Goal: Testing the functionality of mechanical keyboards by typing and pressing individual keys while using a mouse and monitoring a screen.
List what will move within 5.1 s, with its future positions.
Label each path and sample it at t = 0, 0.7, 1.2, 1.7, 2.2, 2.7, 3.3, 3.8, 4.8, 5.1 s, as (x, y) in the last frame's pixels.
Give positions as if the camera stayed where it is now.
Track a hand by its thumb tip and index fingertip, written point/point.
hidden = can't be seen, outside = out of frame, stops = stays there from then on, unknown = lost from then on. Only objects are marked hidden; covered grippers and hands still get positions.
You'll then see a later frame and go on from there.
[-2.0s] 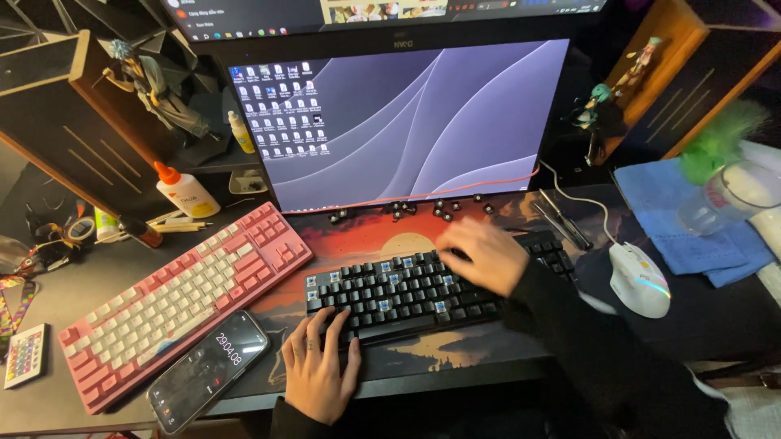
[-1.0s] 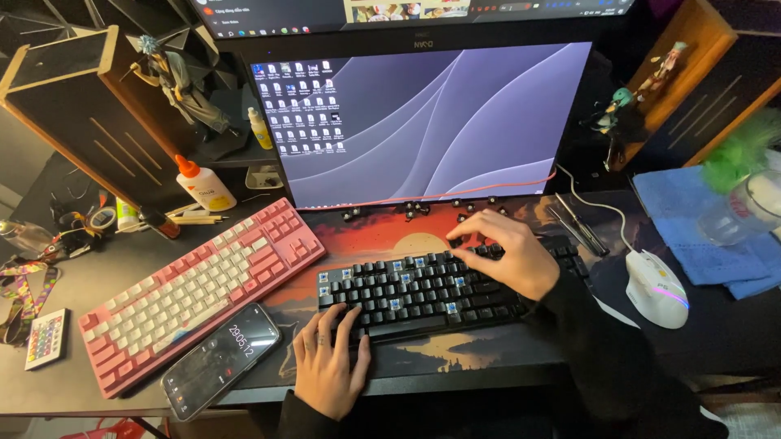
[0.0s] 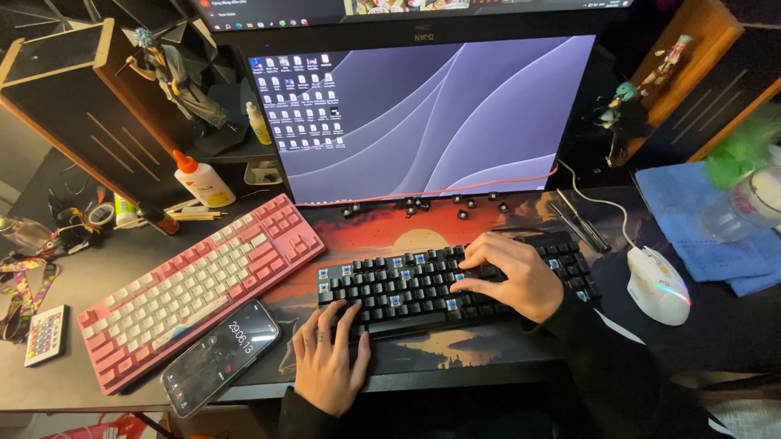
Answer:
black keycap: (461, 260) (574, 232) (561, 262) (555, 266) (555, 268) hidden hidden hidden hidden hidden
black keycap: (493, 196) (493, 196) (493, 196) (493, 196) (493, 196) (493, 196) (493, 196) (507, 221) (538, 280) (529, 291)
right hand: (452, 289)/(465, 271) (571, 246)/(559, 220) (563, 269)/(560, 257) (558, 273)/(553, 261) (566, 272)/(554, 264) (587, 283)/(555, 267) (553, 244)/(541, 241) (491, 198)/(496, 186) (537, 290)/(537, 275) (530, 307)/(534, 289)

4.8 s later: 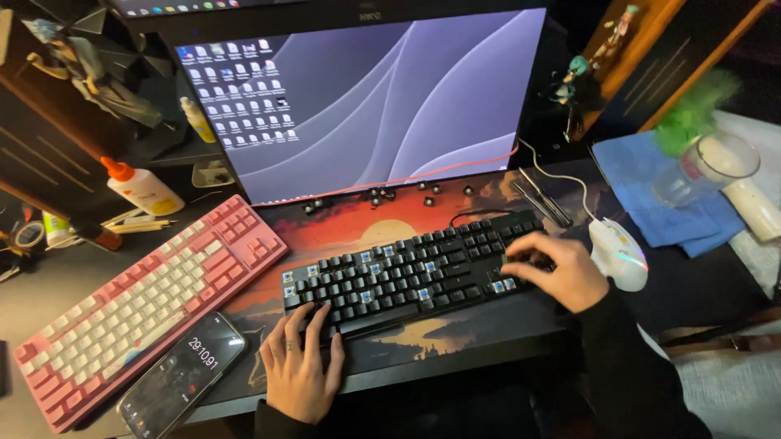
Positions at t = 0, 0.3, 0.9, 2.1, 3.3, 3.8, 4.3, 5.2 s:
black keycap: (508, 261) (499, 273) (512, 284) (519, 281) hidden hidden hidden hidden
left hand: (337, 335)/(325, 309) (335, 334)/(323, 308) (335, 336)/(324, 310) (338, 336)/(325, 306) (139, 360)/(107, 343) (134, 360)/(113, 346) (121, 361)/(102, 354) (120, 349)/(96, 343)
right hand: (507, 271)/(506, 256) (501, 288)/(504, 271) (520, 292)/(511, 278) (593, 219)/(592, 198) (135, 339)/(121, 325) (170, 318)/(160, 288) (172, 305)/(175, 290) (163, 343)/(148, 314)

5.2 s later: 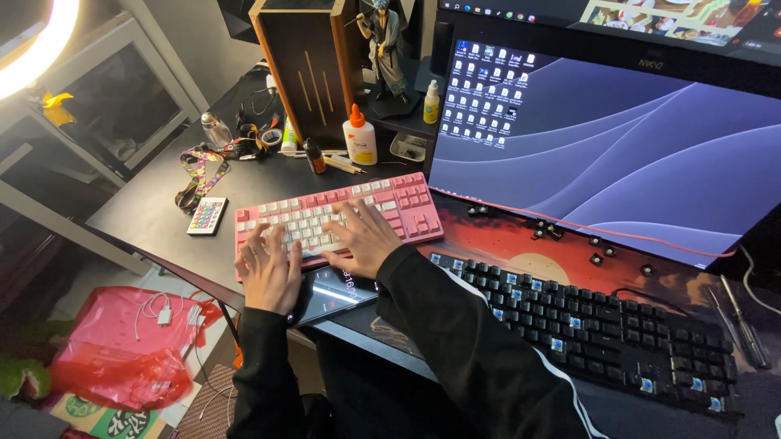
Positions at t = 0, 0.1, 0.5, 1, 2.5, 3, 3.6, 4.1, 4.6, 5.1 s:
left hand: (298, 243)/(284, 231) (299, 244)/(285, 231) (292, 250)/(291, 220) (294, 250)/(297, 223) (290, 262)/(277, 227) (292, 262)/(282, 242) (291, 264)/(281, 243) (291, 257)/(283, 235) stops
right hand: (326, 255)/(327, 229) (324, 254)/(324, 230) (319, 245)/(318, 229) (323, 253)/(321, 233) (332, 238)/(331, 209) (337, 244)/(344, 214) (346, 234)/(355, 201) stops

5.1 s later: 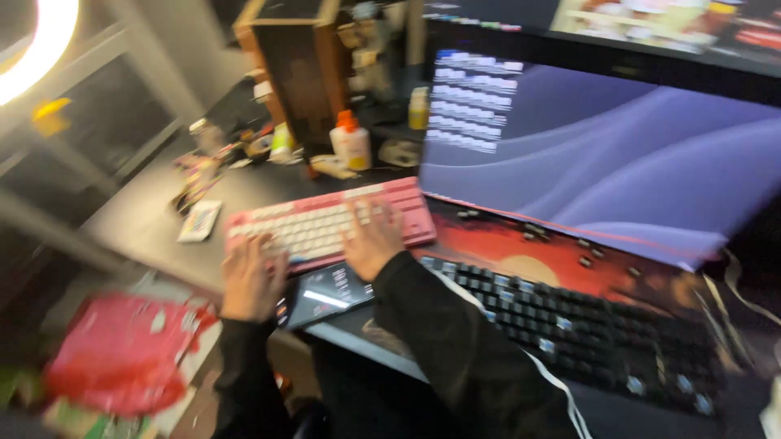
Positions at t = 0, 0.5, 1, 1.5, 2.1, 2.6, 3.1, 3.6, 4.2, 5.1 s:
left hand: (285, 257)/(270, 238) (298, 250)/(284, 235) (299, 246)/(292, 225) (292, 251)/(284, 233) (287, 250)/(276, 230) (284, 250)/(270, 222) (280, 258)/(279, 251) (281, 257)/(275, 243) (276, 261)/(270, 244) (277, 267)/(271, 248)
right hand: (342, 233)/(347, 201) (332, 243)/(342, 210) (319, 251)/(315, 233) (327, 243)/(337, 224) (316, 262)/(310, 243) (330, 242)/(328, 214) (330, 243)/(330, 216) (326, 241)/(326, 218) (360, 237)/(362, 212) (434, 288)/(449, 288)

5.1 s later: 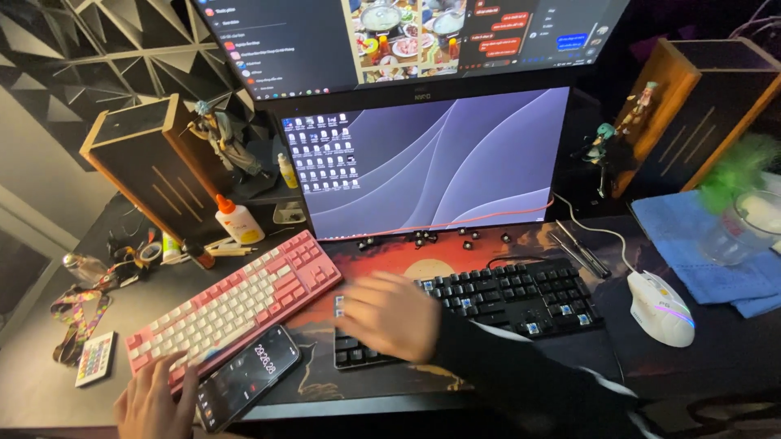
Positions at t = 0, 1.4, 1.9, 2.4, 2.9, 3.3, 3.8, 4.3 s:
white gaming mouse: (660, 309) (646, 288) (647, 290) (654, 289) (654, 292) (653, 290) (640, 295) (636, 297)
left hand: (196, 369)/(184, 353) (385, 353)/(361, 313) stops
right hand: (333, 323)/(350, 317) (633, 298)/(632, 270) (639, 301)/(643, 264) (647, 299)/(651, 270) (648, 302)/(646, 276) (647, 300)/(647, 272) (632, 306)/(627, 275) (634, 307)/(623, 280)

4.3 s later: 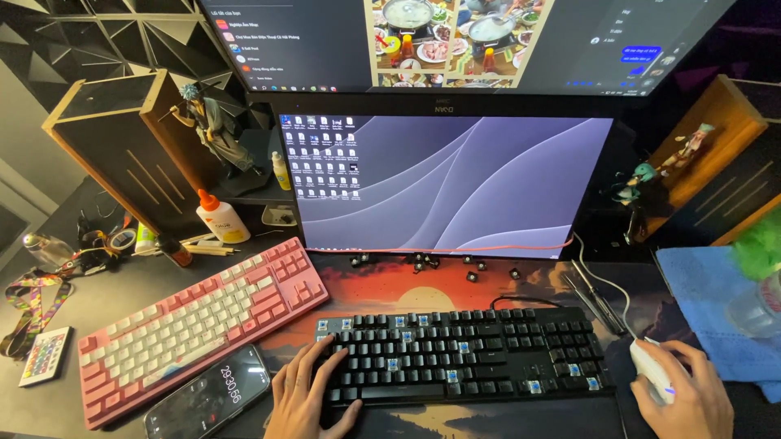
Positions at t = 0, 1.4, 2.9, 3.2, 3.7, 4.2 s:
black keycap: hidden hidden (408, 287) (434, 299) (430, 308) (412, 319)
right hand: (648, 376)/(639, 344) (580, 352)/(575, 326) (412, 293)/(398, 270) (433, 309)/(439, 298) (428, 318)/(431, 307) (416, 325)/(428, 318)

